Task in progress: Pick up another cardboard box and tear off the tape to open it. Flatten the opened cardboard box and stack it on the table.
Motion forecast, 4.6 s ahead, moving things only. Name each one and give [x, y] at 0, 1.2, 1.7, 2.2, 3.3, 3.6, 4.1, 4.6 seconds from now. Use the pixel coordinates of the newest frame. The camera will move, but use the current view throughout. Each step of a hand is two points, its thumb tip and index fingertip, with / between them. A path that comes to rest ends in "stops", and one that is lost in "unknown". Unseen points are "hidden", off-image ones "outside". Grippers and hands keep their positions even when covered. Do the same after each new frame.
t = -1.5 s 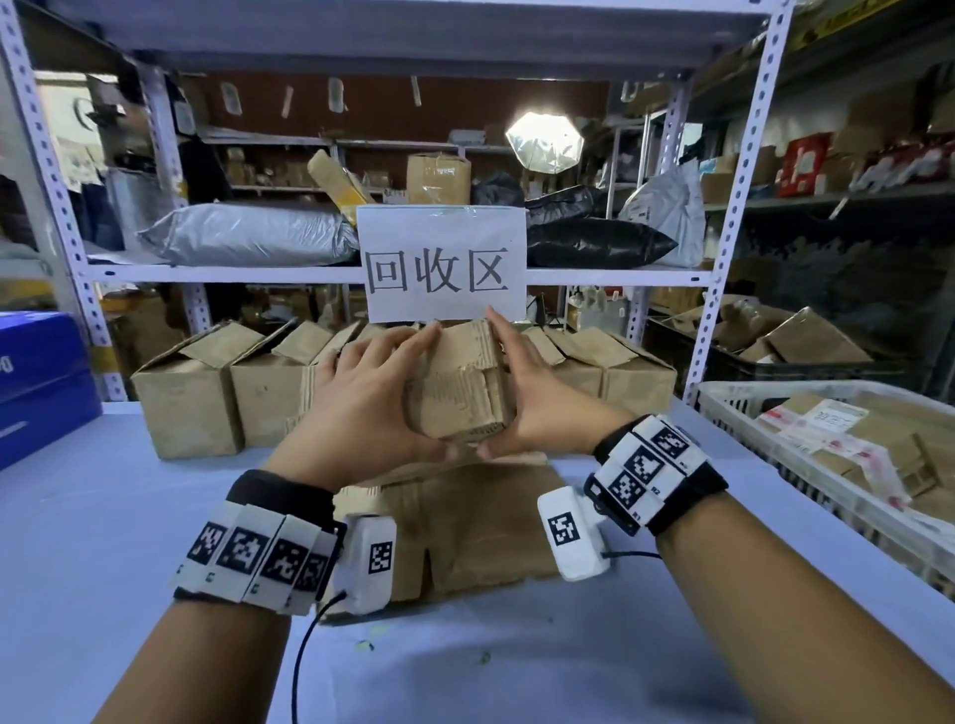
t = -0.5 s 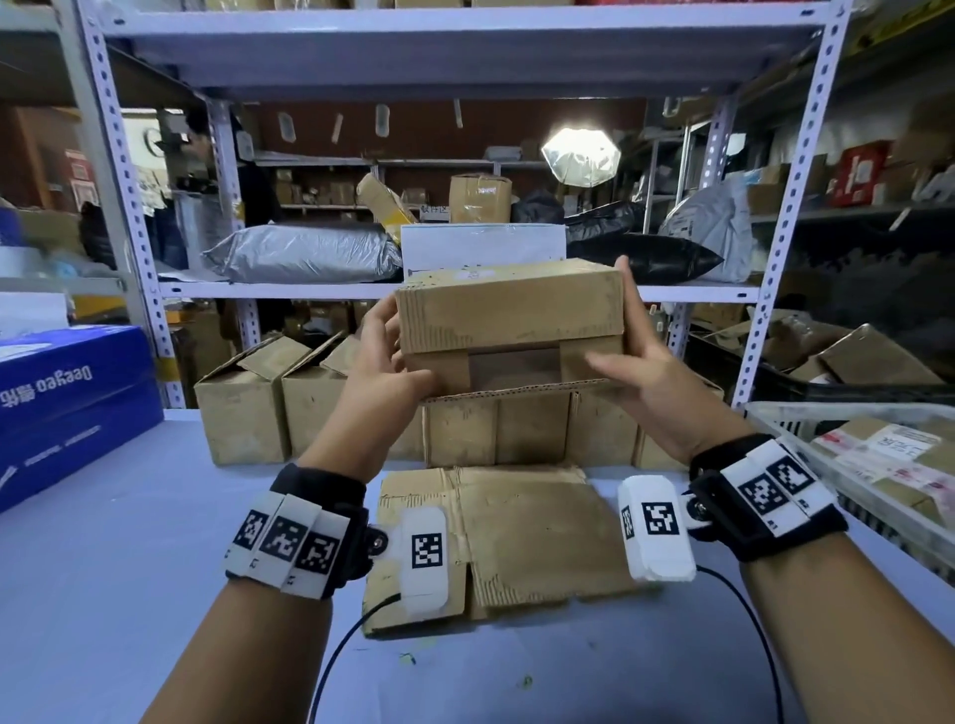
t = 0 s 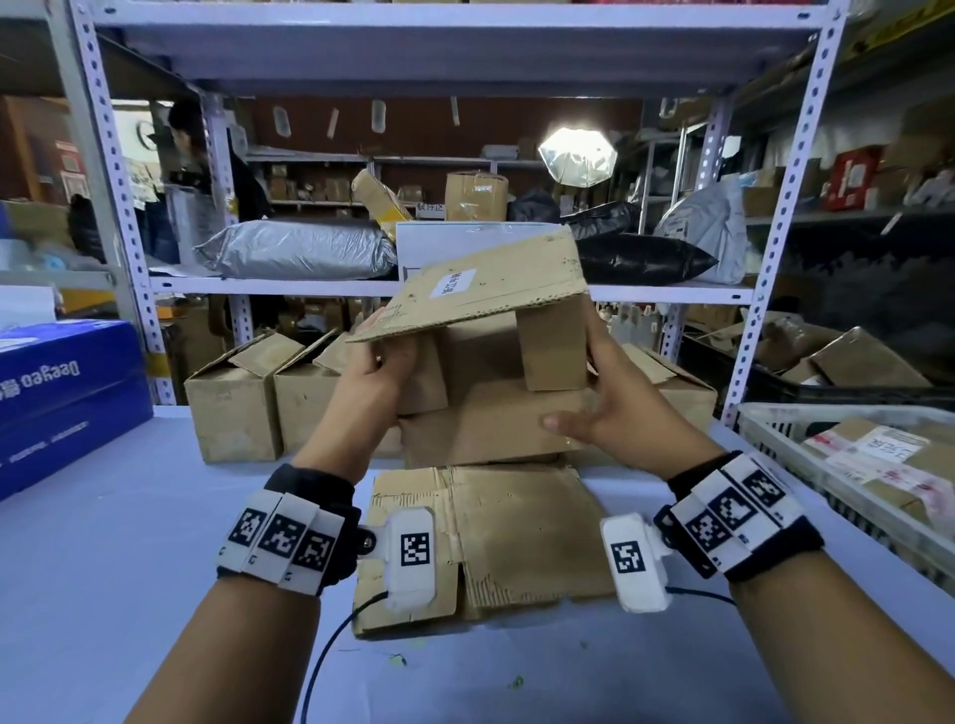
cardboard box with small white label: [485, 351] [519, 326] [510, 334] [487, 421] [501, 528] [503, 527] [487, 539] [487, 539]
left hand: [405, 332]/[409, 313] [426, 380]/[428, 304] [467, 418]/[453, 355] [394, 430]/[396, 398] [410, 530]/[399, 490] [402, 529]/[402, 489] [329, 389]/[332, 392] [233, 372]/[225, 385]
right hand: [539, 418]/[578, 286] [556, 361]/[592, 301] [629, 315]/[572, 314] [610, 427]/[587, 422] [609, 546]/[596, 503] [606, 538]/[604, 507] [412, 364]/[405, 365] [296, 388]/[286, 364]

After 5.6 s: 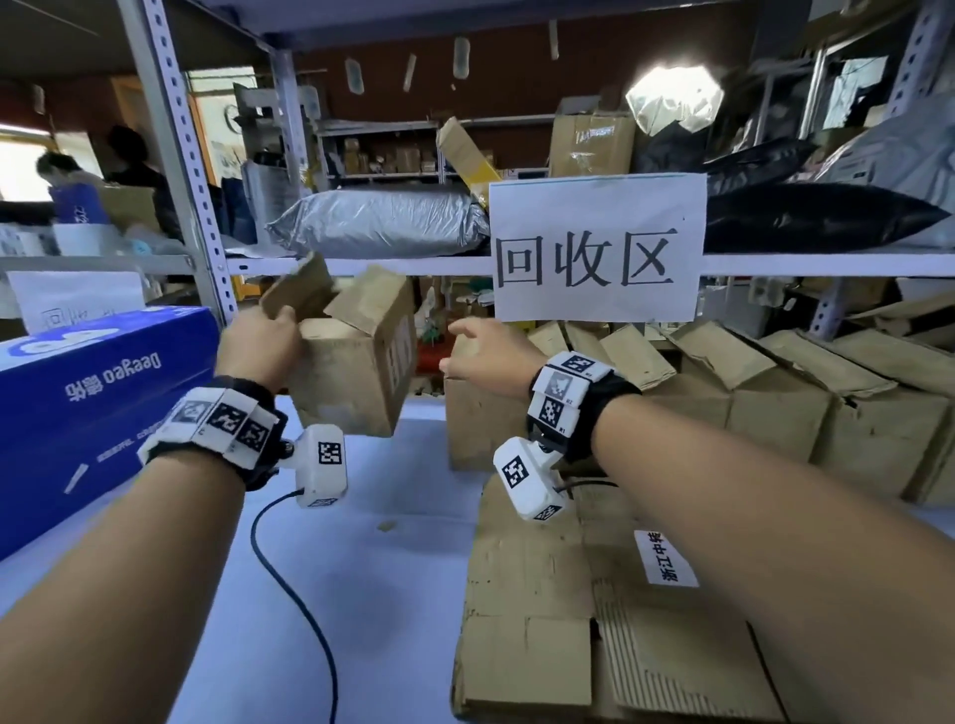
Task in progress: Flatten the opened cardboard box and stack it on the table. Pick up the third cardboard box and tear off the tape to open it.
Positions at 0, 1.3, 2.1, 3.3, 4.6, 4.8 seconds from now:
cardboard box with two white labels: [352, 351] [745, 417] [713, 460] [754, 380] [751, 438] [777, 488]
left hand: [285, 312]/[282, 331] [615, 366]/[519, 344] [523, 471]/[528, 344] [538, 366]/[483, 340] [592, 404]/[554, 355] [614, 429]/[570, 375]
right hand: [443, 363]/[447, 330] [783, 479]/[823, 350] [811, 439]/[779, 415] [786, 445]/[842, 363] [855, 417]/[816, 397] [860, 404]/[785, 410]

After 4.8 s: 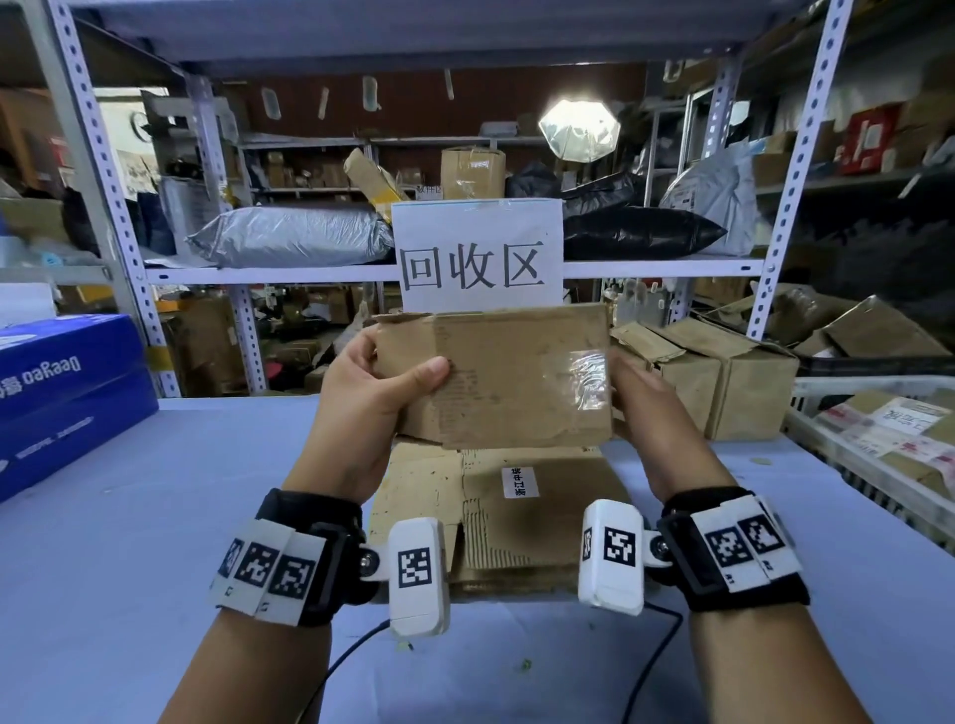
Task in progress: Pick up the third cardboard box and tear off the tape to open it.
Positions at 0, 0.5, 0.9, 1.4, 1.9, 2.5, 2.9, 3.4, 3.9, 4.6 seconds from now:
cardboard box with two white labels: [500, 376] [489, 385] [506, 385] [504, 390] [498, 391] [493, 385] [487, 381] [515, 384] [519, 386] [523, 390]
strip of clear packing tape: [583, 379] [583, 379] [577, 376] [597, 378] [585, 378] [584, 368] [592, 368] [617, 352] [572, 371] [558, 388]
left hand: [441, 366]/[420, 338] [457, 379]/[436, 363] [478, 382]/[457, 363] [478, 381]/[449, 361] [467, 383]/[439, 367] [459, 373]/[429, 359] [436, 361]/[411, 346] [442, 370]/[407, 318] [537, 442]/[483, 284] [544, 456]/[468, 299]
right hand: [605, 349]/[574, 360] [515, 385]/[581, 349] [564, 362]/[581, 356] [601, 360]/[590, 385] [582, 371]/[573, 387] [584, 365]/[568, 381] [627, 346]/[595, 366] [646, 338]/[611, 332] [579, 344]/[563, 315] [564, 355]/[542, 381]

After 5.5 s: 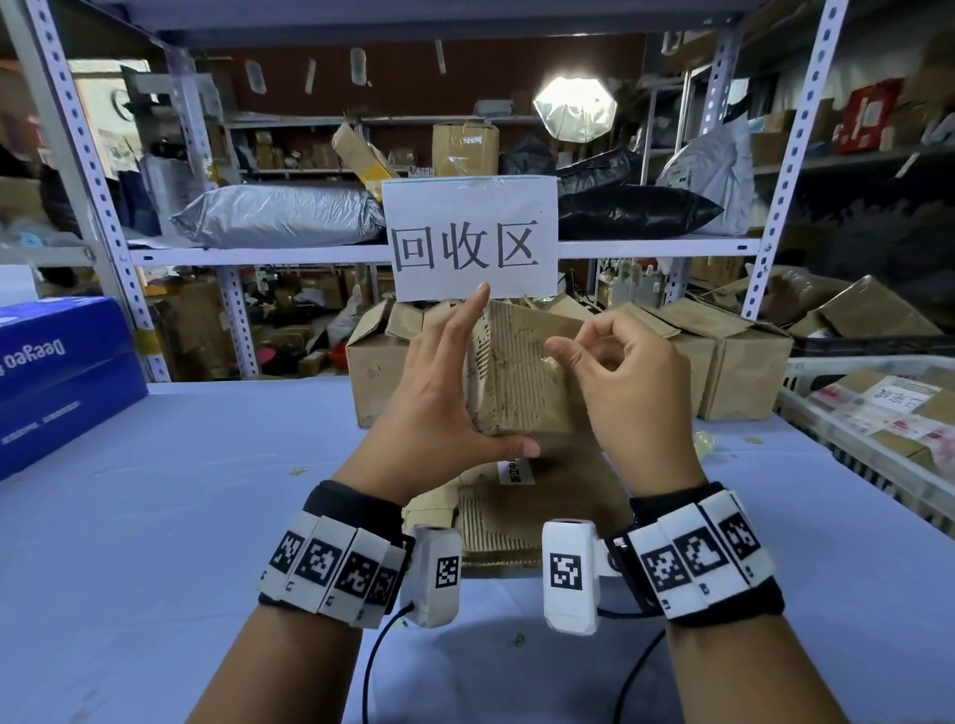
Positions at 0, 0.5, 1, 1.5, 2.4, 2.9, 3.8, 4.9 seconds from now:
strip of clear packing tape: [552, 360] [548, 364] [562, 362] [559, 357] [562, 364] [570, 362] [574, 360] [591, 368]
left hand: [539, 450]/[480, 290] [538, 451]/[478, 289] [530, 452]/[473, 287] [532, 449]/[479, 289] [512, 440]/[476, 297] [517, 443]/[481, 304] [506, 448]/[469, 309] [496, 443]/[462, 305]
right hand: [546, 336]/[577, 348] [543, 354]/[551, 368] [567, 346]/[570, 356] [554, 339]/[582, 372] [546, 377]/[566, 370] [572, 344]/[574, 371] [573, 347]/[587, 366] [598, 351]/[595, 352]

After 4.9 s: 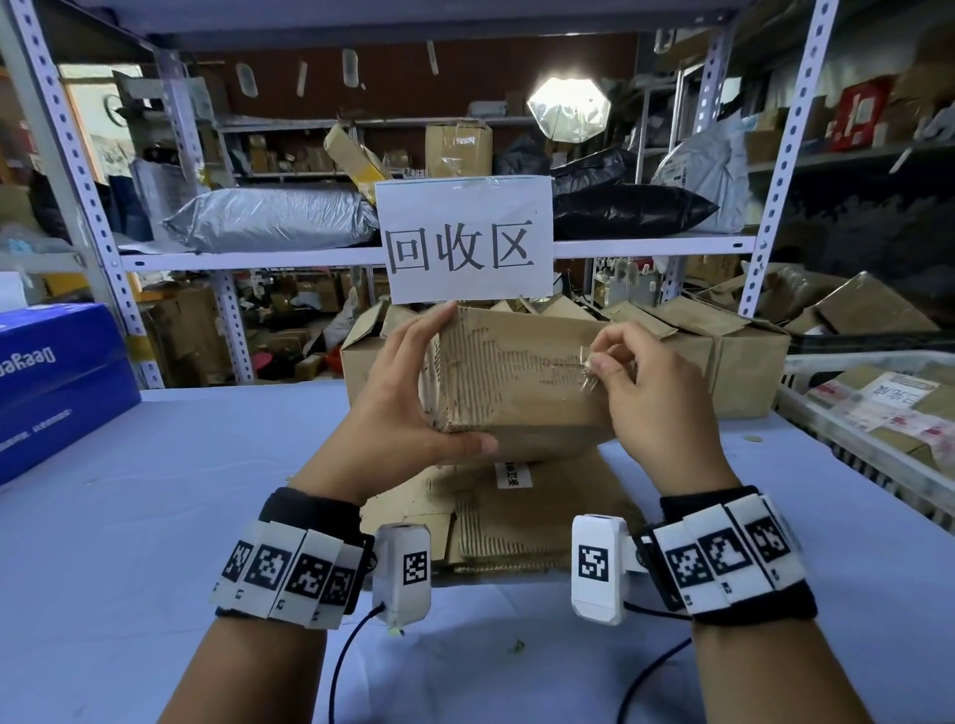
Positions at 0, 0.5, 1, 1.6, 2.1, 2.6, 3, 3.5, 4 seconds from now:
cardboard box with two white labels: [513, 382] [510, 381] [513, 382] [505, 382] [480, 382] [469, 383] stops
strip of clear packing tape: [588, 369] [585, 363] [600, 356] [610, 354] [601, 360] [585, 371] [599, 395] [654, 374] hidden
left hand: [492, 447]/[456, 307] [485, 446]/[450, 306] [482, 448]/[448, 308] [461, 450]/[434, 314] [427, 436]/[410, 307] [478, 441]/[469, 317] [465, 434]/[462, 314] stops
right hand: [595, 351]/[592, 352] [584, 351]/[586, 367] [634, 314]/[597, 359] [616, 343]/[631, 333] [646, 326]/[604, 351] [595, 352]/[565, 362] [629, 382]/[597, 377] [688, 351]/[647, 365] [697, 384]/[715, 400]

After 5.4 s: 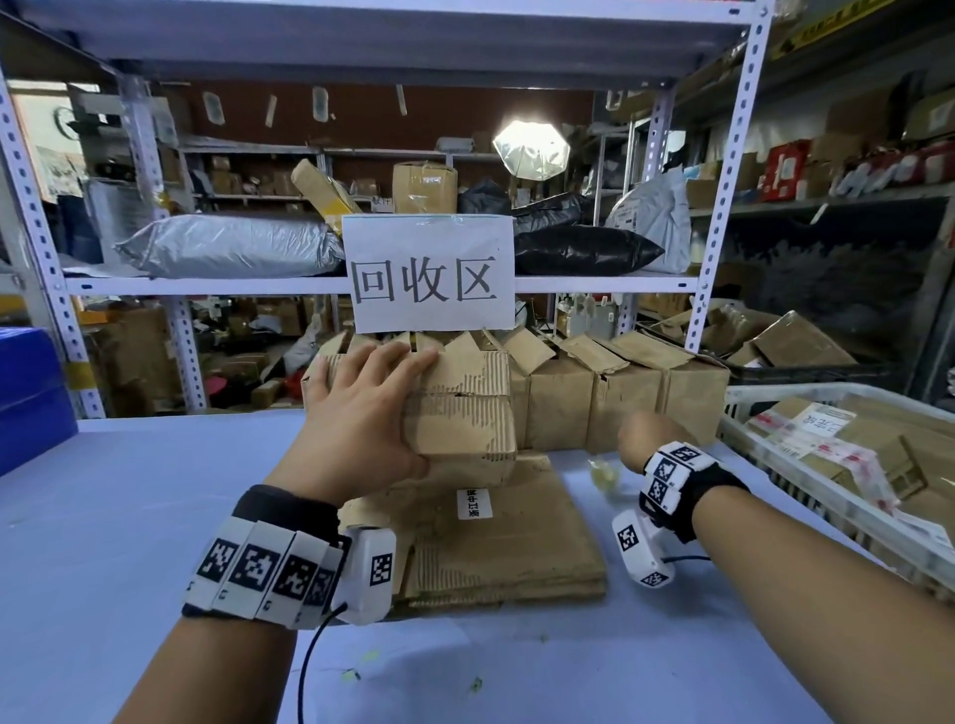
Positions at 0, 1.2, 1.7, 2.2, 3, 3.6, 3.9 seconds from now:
cardboard box with two white labels: [430, 413] [431, 442] [436, 366] [421, 350] [412, 312] [423, 314] [449, 325]
left hand: [433, 463]/[430, 346] [368, 390]/[336, 375] [391, 388]/[328, 280] [327, 292]/[319, 296] [358, 375]/[307, 296] [326, 378]/[313, 281] [345, 381]/[358, 302]
right hand: [635, 448]/[634, 458] [509, 417]/[510, 363] [521, 368]/[534, 296] [469, 405]/[508, 260] [436, 334]/[499, 272] [537, 343]/[520, 332] [573, 295]/[514, 303]

